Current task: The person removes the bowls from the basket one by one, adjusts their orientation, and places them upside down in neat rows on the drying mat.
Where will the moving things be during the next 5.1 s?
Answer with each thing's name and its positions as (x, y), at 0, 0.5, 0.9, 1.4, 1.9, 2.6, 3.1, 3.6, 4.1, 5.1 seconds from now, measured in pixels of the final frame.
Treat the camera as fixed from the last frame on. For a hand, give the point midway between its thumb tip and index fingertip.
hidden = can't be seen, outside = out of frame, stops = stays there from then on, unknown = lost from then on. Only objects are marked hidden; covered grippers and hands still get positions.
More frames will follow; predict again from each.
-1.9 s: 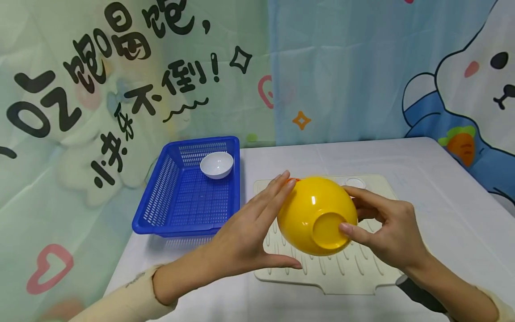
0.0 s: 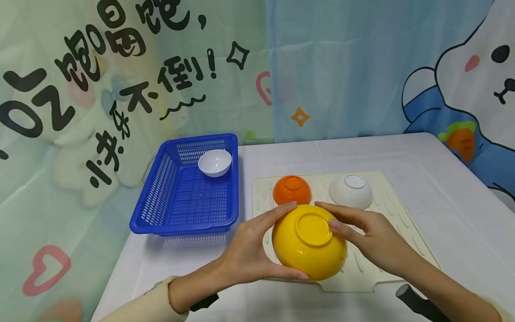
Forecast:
yellow bowl: (310, 242) (306, 240) (302, 240) (297, 236) (299, 239) (301, 246) (299, 248) stops
left hand: (315, 234) (311, 232) (309, 232) (306, 228) (308, 231) (309, 236) (308, 238) (308, 239) (308, 239) (237, 138)
right hand: (334, 208) (332, 228) (328, 230) (319, 226) (319, 228) (319, 234) (317, 235) unknown

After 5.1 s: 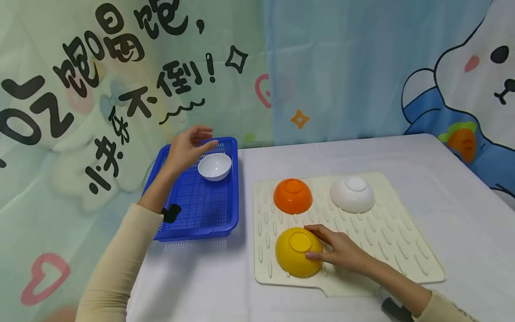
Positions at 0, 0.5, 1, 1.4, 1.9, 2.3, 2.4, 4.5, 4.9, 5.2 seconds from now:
white bowl: (215, 166) (215, 166) (216, 169) (215, 169) (212, 167) (211, 157) (214, 152) (319, 240) (320, 240) (323, 242)
left hand: (236, 141) (226, 153) (227, 167) (227, 168) (224, 166) (223, 154) (225, 149) (311, 206) (307, 203) (305, 203)
right hand: (318, 235) (319, 237) (320, 237) (320, 237) (320, 237) (324, 230) (326, 226) (354, 247) (352, 247) (354, 237)

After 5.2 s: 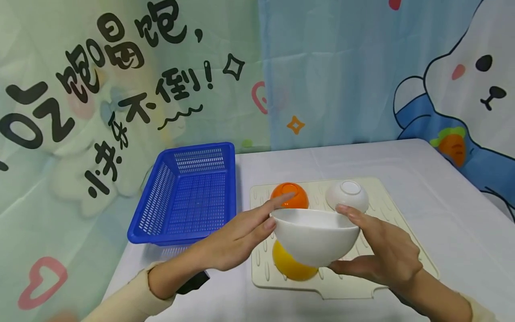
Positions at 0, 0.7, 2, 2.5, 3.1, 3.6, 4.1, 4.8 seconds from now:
white bowl: (315, 236) (316, 218) (320, 248) (319, 254) (322, 248) (332, 238) (364, 241) (377, 247)
left hand: (300, 203) (310, 219) (325, 244) (326, 248) (328, 242) (341, 231) (373, 235) (386, 240)
right hand: (346, 234) (353, 212) (341, 214) (338, 220) (345, 214) (357, 217) (385, 221) (391, 230)

